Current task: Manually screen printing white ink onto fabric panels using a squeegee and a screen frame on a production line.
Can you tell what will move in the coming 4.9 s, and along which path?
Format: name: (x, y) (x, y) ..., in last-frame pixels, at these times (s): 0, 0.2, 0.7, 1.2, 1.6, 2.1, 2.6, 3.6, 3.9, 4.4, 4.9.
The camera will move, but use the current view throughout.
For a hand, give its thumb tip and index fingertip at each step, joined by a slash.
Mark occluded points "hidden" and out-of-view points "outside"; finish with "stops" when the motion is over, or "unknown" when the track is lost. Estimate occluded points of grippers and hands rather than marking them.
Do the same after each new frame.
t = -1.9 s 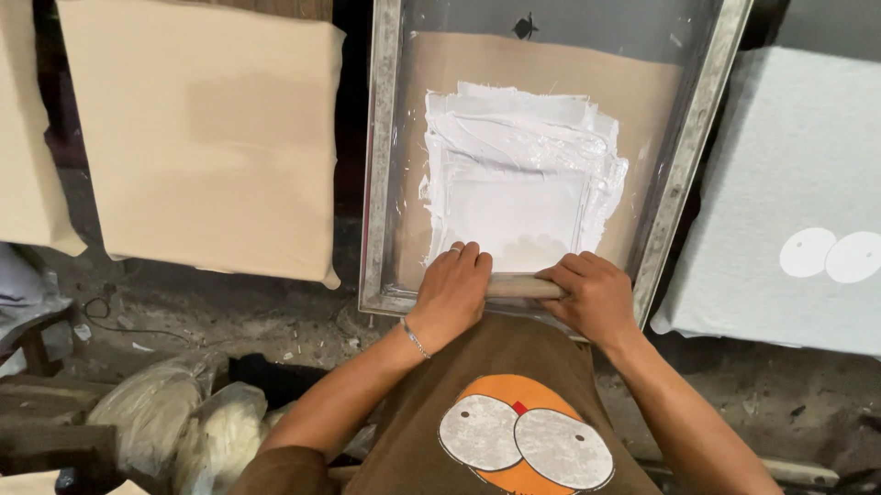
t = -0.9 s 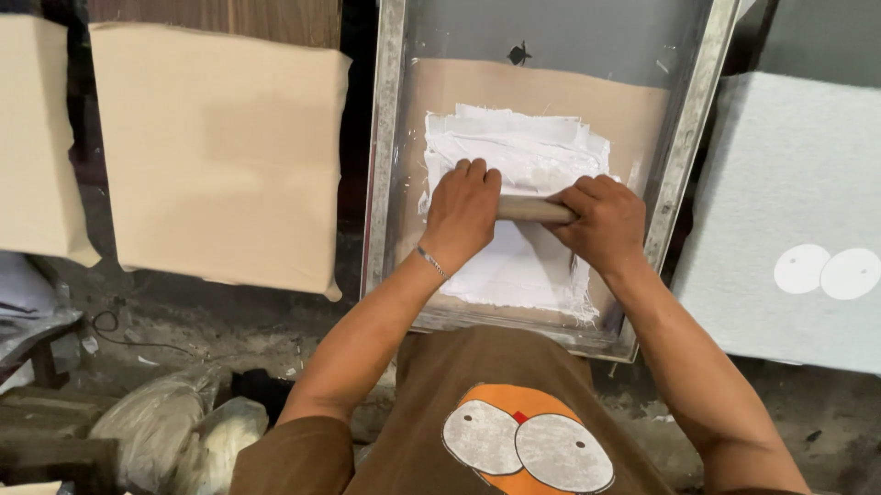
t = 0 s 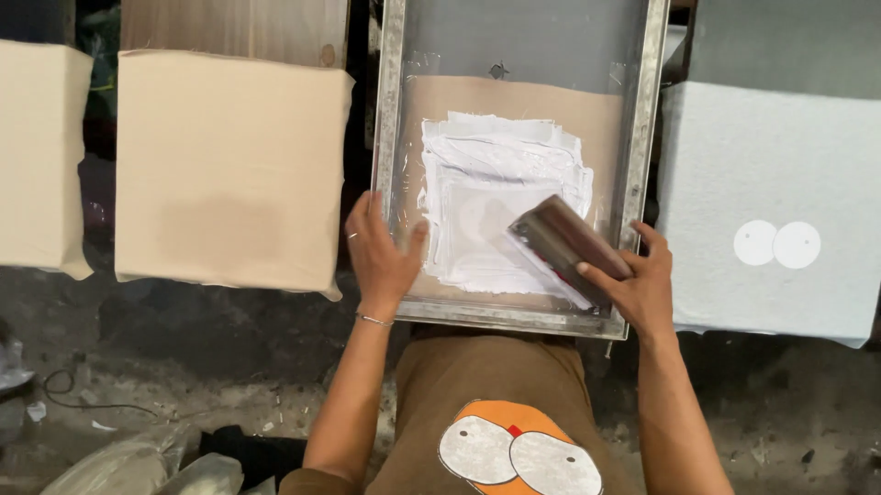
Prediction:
wooden-handled squeegee: (567, 252) (594, 243) (624, 240) (625, 236) (609, 229) (610, 228) (605, 232) (517, 190) (513, 265) (524, 205) (524, 188)
metal screen printing frame with white ink: (511, 140) (511, 139) (512, 133) (523, 135) (525, 135) (528, 135) (512, 138) stops
left hand: (428, 225)/(388, 194) (378, 230)/(375, 239) (380, 233)/(377, 242) (388, 234)/(383, 245) (383, 234)/(379, 253) (398, 234)/(386, 255) (385, 228)/(377, 238) (479, 192)/(484, 184) (474, 274)/(482, 254) (487, 202)/(494, 196) (490, 188)/(498, 180)
right hand: (581, 265)/(604, 262) (592, 254)/(605, 253) (618, 258)/(625, 259) (624, 251)/(631, 246) (620, 253)/(621, 264) (623, 252)/(619, 249) (611, 252)/(618, 248) (540, 190)/(536, 184) (536, 267)/(530, 254) (543, 211)/(539, 203) (543, 205)/(538, 186)

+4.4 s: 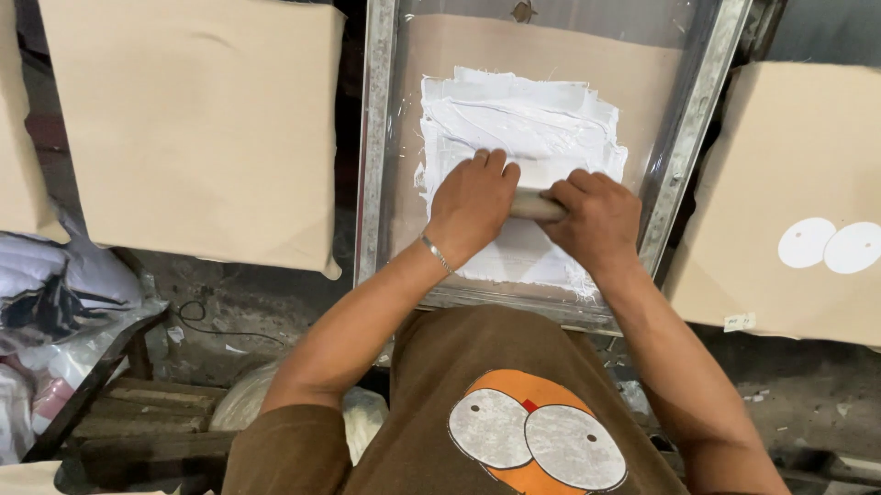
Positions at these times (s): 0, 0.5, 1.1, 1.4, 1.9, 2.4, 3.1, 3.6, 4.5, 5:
wooden-handled squeegee: (534, 203) (537, 183) (532, 259) (536, 190) (526, 273) (614, 247) (643, 253) (611, 231) (614, 229) (621, 245)
metal screen printing frame with white ink: (527, 104) (527, 104) (527, 104) (527, 104) (527, 104) (533, 121) (540, 96) (506, 104) (525, 102) (517, 118)
left hand: (492, 197)/(500, 191) (495, 182)/(505, 174) (487, 253)/(498, 242) (489, 191)/(499, 178) (490, 275)/(496, 247) (379, 211)/(369, 214) (344, 200)/(350, 196) (349, 218)/(352, 225) (361, 211)/(355, 232) (347, 216)/(336, 210)
right hand: (557, 210)/(553, 203) (557, 202)/(554, 180) (547, 268)/(545, 248) (551, 201)/(552, 186) (541, 281)/(543, 265) (614, 258)/(625, 254) (635, 265)/(639, 261) (616, 254)/(621, 256) (620, 256)/(622, 241) (620, 258)/(629, 245)

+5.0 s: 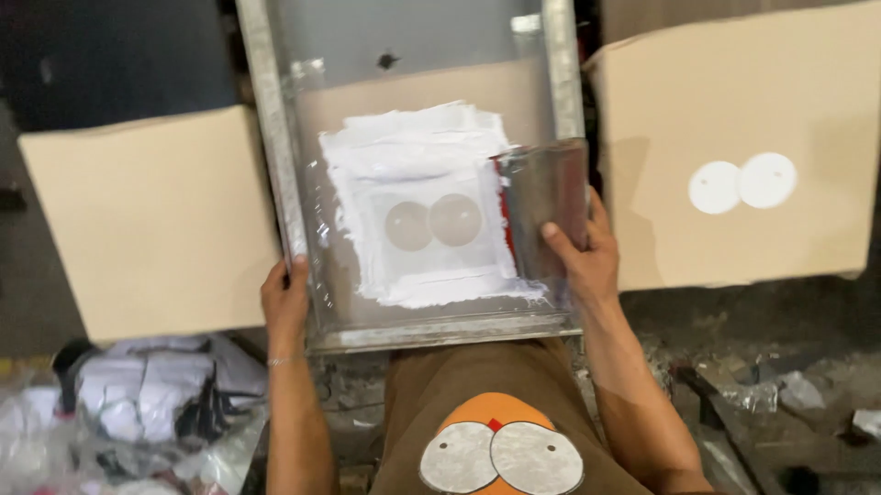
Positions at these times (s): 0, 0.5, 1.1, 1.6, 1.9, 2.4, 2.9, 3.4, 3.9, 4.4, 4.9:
wooden-handled squeegee: (542, 220) (540, 219) (541, 216) (433, 190) (437, 228) (431, 195) (447, 275) (447, 277) (435, 211) (445, 275) (539, 231)
metal screen printing frame with white ink: (420, 135) (430, 132) (433, 131) (432, 134) (432, 134) (432, 134) (432, 134) (432, 134) (432, 134) (432, 134) (440, 132)
left hand: (302, 256)/(296, 255) (305, 243)/(310, 244) (305, 240)/(300, 238) (394, 193)/(400, 187) (404, 223)/(407, 221) (392, 199)/(398, 188) (408, 278)/(415, 260) (409, 283)/(414, 266) (392, 219)/(398, 206) (422, 294)/(396, 248) (319, 259)/(318, 267)
right hand: (543, 231)/(552, 218) (535, 224)/(543, 231) (530, 216)/(549, 233) (453, 194)/(456, 181) (456, 227)/(452, 220) (453, 196)/(448, 187) (471, 281)/(464, 259) (470, 281)/(465, 266) (454, 213)/(452, 201) (476, 280)/(480, 266) (529, 238)/(544, 257)

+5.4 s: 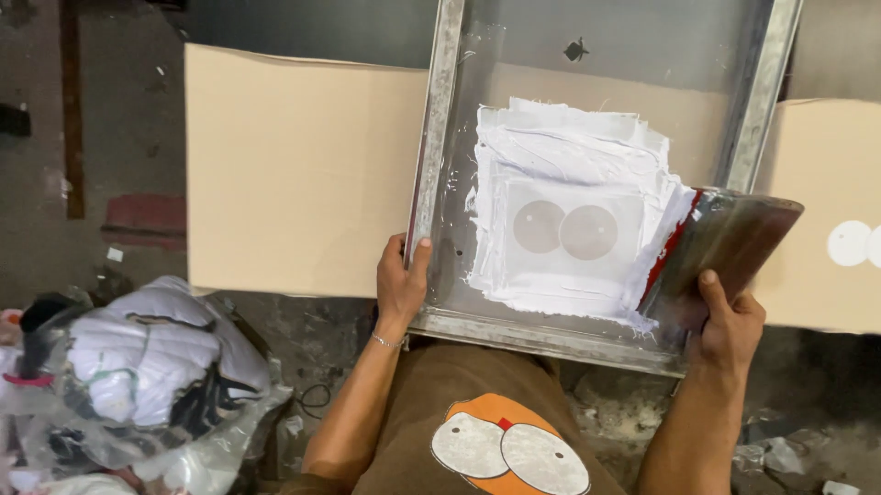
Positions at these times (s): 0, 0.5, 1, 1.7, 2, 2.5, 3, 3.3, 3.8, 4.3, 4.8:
wooden-handled squeegee: (716, 261) (497, 224) (514, 188) (572, 191) (574, 192) (568, 195) (535, 186) (548, 184) (546, 186) (562, 185) (551, 192)
metal screen printing frame with white ink: (585, 138) (391, 125) (395, 86) (443, 82) (443, 81) (430, 82) (414, 72) (420, 72) (414, 61) (423, 78) (416, 76)
left hand: (426, 241)/(424, 243) (241, 232)/(248, 240) (229, 203)/(242, 201) (261, 253)/(284, 256) (278, 270)/(296, 274) (287, 317)/(293, 317) (215, 246)/(218, 248) (205, 194)/(227, 187) (238, 190)/(223, 188) (248, 179)/(231, 194) (255, 187)/(224, 198)
right hand: (707, 272)/(705, 272) (497, 236)/(501, 240) (522, 208)/(528, 196) (565, 211)/(568, 230) (567, 212)/(569, 226) (561, 213)/(563, 231) (546, 209)/(546, 212) (560, 207)/(556, 208) (557, 207)/(565, 187) (542, 191)/(551, 202) (531, 194)/(544, 221)

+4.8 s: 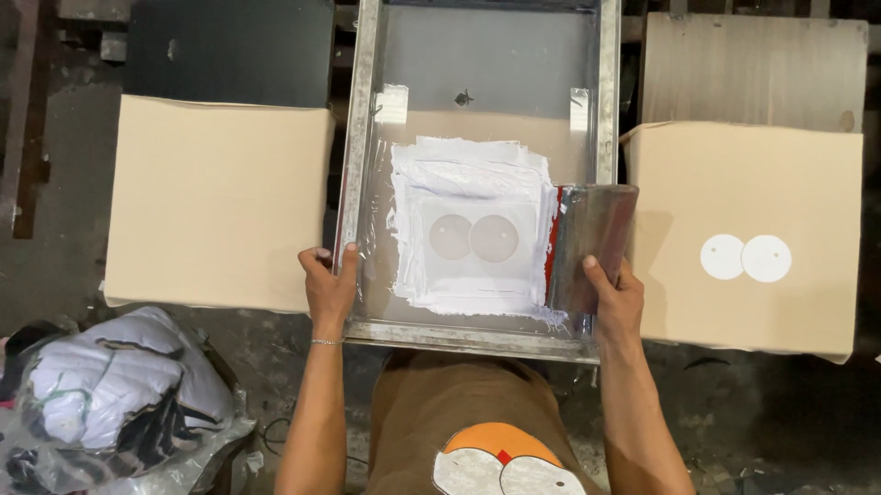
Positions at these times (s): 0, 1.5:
wooden-handled squeegee: (591, 250) (479, 278)
left hand: (353, 246)/(326, 255) (442, 278)/(446, 262)
right hand: (575, 252)/(585, 272) (495, 276)/(498, 268)

